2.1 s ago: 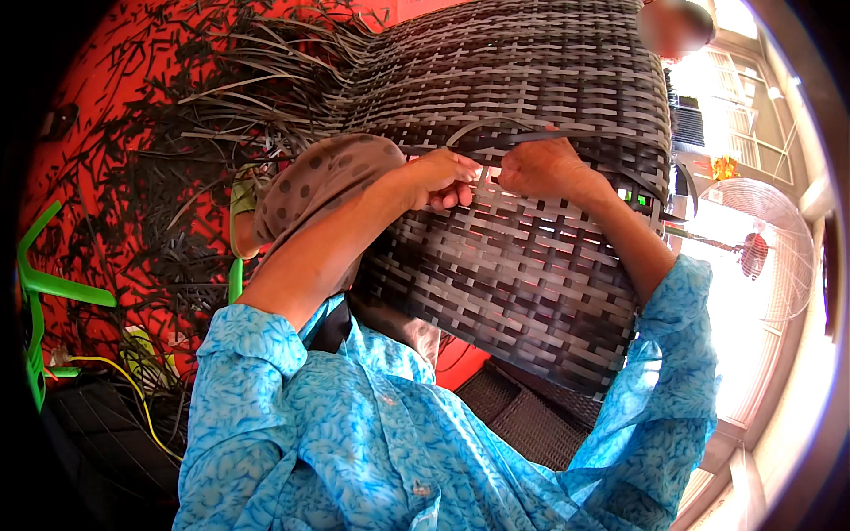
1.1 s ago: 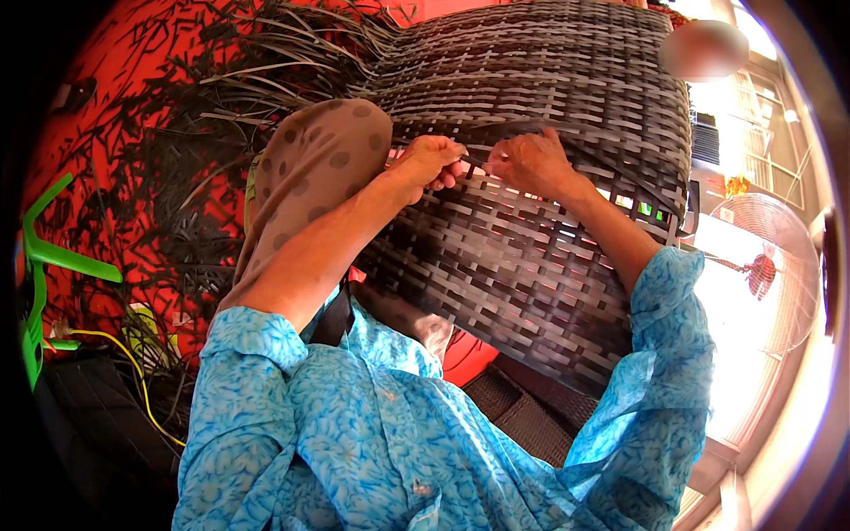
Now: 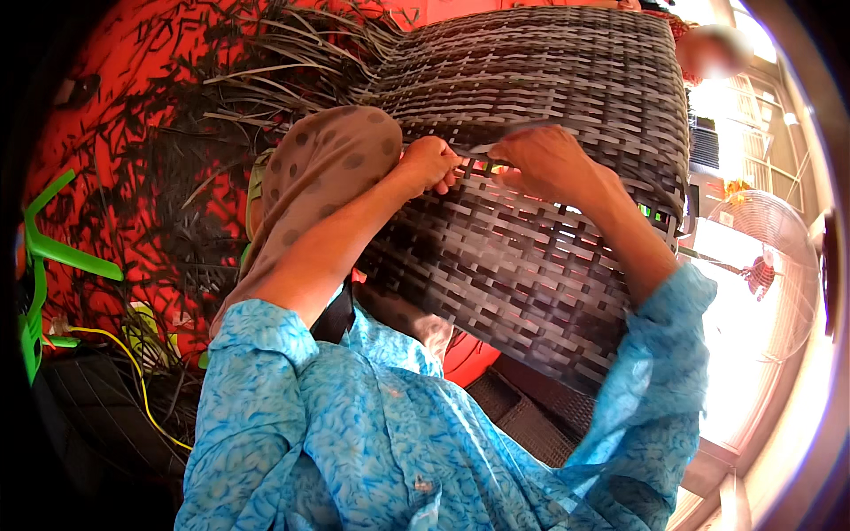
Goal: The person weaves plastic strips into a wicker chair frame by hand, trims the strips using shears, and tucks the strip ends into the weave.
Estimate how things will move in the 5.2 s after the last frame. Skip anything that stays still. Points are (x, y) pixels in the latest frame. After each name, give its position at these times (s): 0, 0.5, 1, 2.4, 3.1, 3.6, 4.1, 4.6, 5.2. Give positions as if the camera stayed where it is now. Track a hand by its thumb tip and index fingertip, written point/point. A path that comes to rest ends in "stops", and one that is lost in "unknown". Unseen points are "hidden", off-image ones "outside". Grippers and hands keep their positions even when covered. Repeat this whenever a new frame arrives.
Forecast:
woven wicker chair frame: (529, 199) (533, 200) (537, 196) (521, 176) (616, 205) (602, 201) (589, 201) (548, 212) (572, 218)
long dark plastic strip: (478, 150) (361, 138) (369, 145) (395, 143) (345, 144) (385, 156) (384, 156) (466, 175) (461, 173)
left hand: (467, 157)/(458, 165) (325, 124)/(325, 121) (430, 172)/(431, 160) (453, 161)/(448, 165) (328, 133)/(320, 133) (276, 147)/(274, 147) (286, 153)/(290, 146) (434, 174)/(441, 159) (418, 163)/(413, 152)
right hand: (512, 179)/(509, 161) (572, 269)/(568, 231) (586, 271)/(578, 236) (585, 279)/(575, 227) (687, 296)/(687, 287) (673, 222)/(676, 206) (689, 224)/(672, 211) (702, 232)/(690, 220) (681, 234)/(683, 219)

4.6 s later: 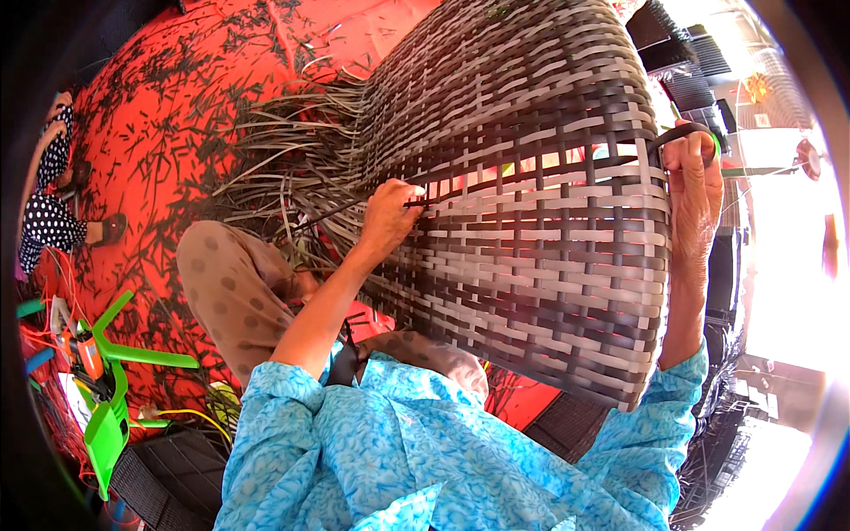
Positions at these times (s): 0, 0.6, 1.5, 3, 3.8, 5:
woven wicker chair frame: (511, 199) (537, 195) (559, 168) (534, 177) (524, 190) (609, 207)
long dark plastic strip: (418, 199) (413, 199) (358, 196) (400, 184) (410, 186) hidden
left hand: (419, 205)/(418, 188) (402, 200)/(394, 192) (348, 187)/(344, 183) (496, 177)/(492, 149) (495, 176)/(493, 156) (643, 163)/(637, 107)
right hand: (696, 135)/(677, 129) (674, 151)/(669, 132) (656, 166)/(658, 127) (626, 159)/(615, 120) (621, 149)/(613, 104) (632, 248)/(593, 192)

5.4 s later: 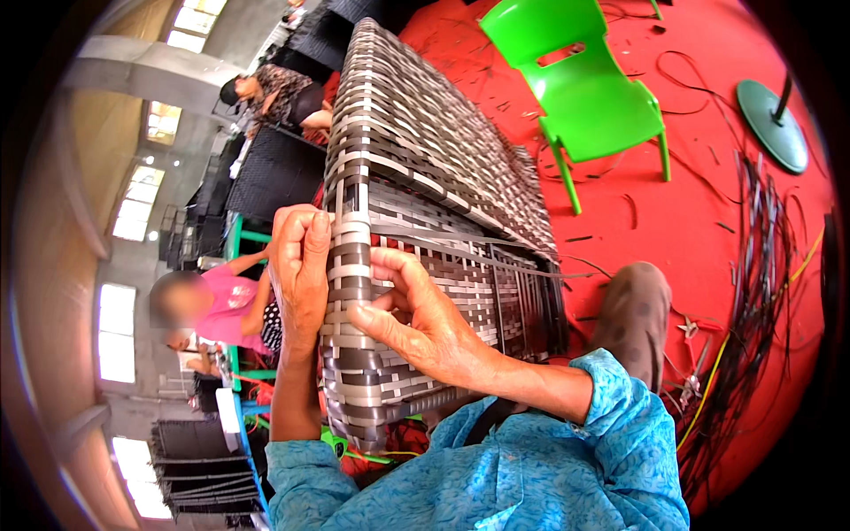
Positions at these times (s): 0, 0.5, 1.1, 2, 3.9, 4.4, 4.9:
woven wicker chair frame: (432, 232) (416, 233) (417, 240) (414, 262) hidden hidden hidden
long dark plastic strip: (458, 250) (373, 248) (386, 269) (514, 224) (519, 364) stops
grey plastic strip: hidden hidden hidden hidden (654, 327) (654, 327) (664, 267)
left hand: (325, 209)/(328, 217) (310, 238)/(316, 239) (333, 240)/(329, 217) (298, 241)/(300, 224) unknown
right hand: (362, 305)/(373, 248) (384, 256)/(378, 235) (391, 268)/(393, 273) (636, 237)/(635, 229) (670, 314)/(671, 315) (665, 340)/(665, 341) (666, 276)/(663, 268)

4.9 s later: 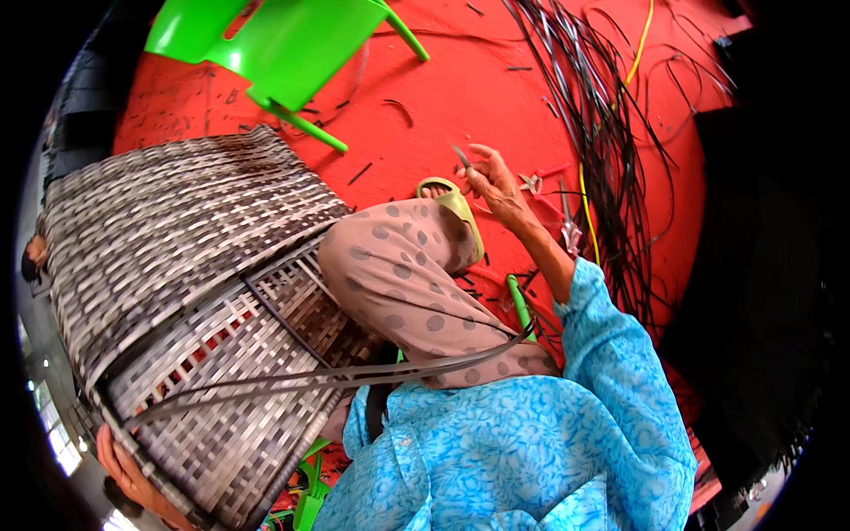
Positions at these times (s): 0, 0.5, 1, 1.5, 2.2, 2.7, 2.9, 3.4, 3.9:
grey plastic strip: (464, 159) (187, 381) (200, 472) (213, 479) (172, 450) (153, 438) (155, 450) (144, 445) (138, 435)
right hand: (472, 167)/(465, 160) (209, 392)/(198, 381) (211, 469)/(197, 461) (218, 482)/(223, 474) (166, 437)/(169, 430) (153, 430)/(151, 425) (158, 440)/(149, 435) (151, 446)/(150, 440) (144, 430)/(147, 426)

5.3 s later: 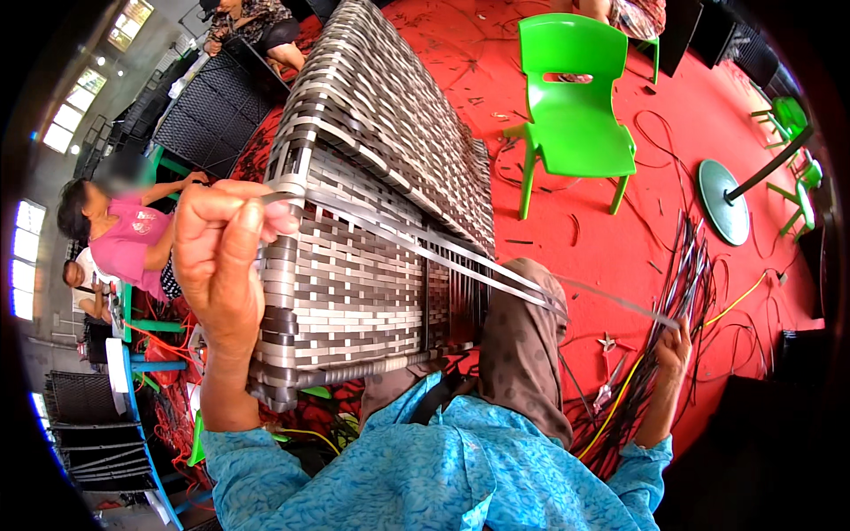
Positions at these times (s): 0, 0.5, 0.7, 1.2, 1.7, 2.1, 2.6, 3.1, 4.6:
grey plastic strip: (491, 259) (417, 329) (510, 388) (365, 239) (367, 266) (348, 184) (321, 180) (328, 188) (421, 249)
left hand: (250, 205)/(249, 209) (346, 247)/(314, 165) (393, 323)/(391, 226) (288, 244)/(300, 229) (343, 266)/(336, 259) (244, 210)/(228, 170) (250, 205)/(235, 168) (249, 206)/(236, 171) (307, 136)/(296, 142)
right hand: (688, 316)/(687, 321) (774, 346)/(772, 339) (685, 253)/(666, 247) (517, 298)/(507, 289) (398, 309)/(383, 258) (371, 188)/(364, 200) (341, 182)/(330, 197) (347, 188)/(334, 204) (337, 157)/(334, 169)

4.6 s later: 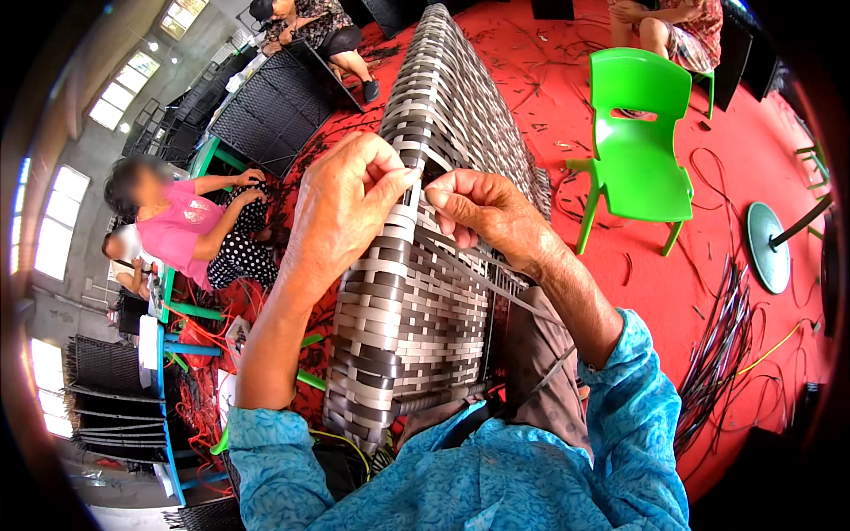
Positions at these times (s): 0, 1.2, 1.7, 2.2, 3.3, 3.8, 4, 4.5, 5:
grey plastic strip: (511, 295) (487, 300) (497, 299) (508, 293) (554, 184) (544, 186) (540, 181) (538, 184) (469, 87)
left hand: (407, 166)/(394, 170) (386, 189)/(375, 164) (380, 197)/(379, 174) (369, 201)/(385, 171) (355, 217)/(391, 183) (390, 218)/(376, 184) (380, 217)/(367, 187) (378, 219)/(373, 194) (419, 198)/(401, 181)
right hand: (437, 192)/(429, 202) (419, 142)/(422, 155) (407, 169)/(431, 171) (465, 173)/(461, 194) (482, 185)/(469, 170) (465, 197)/(450, 182) (461, 191)/(447, 178) (462, 197)/(453, 174) (379, 158)/(370, 146)

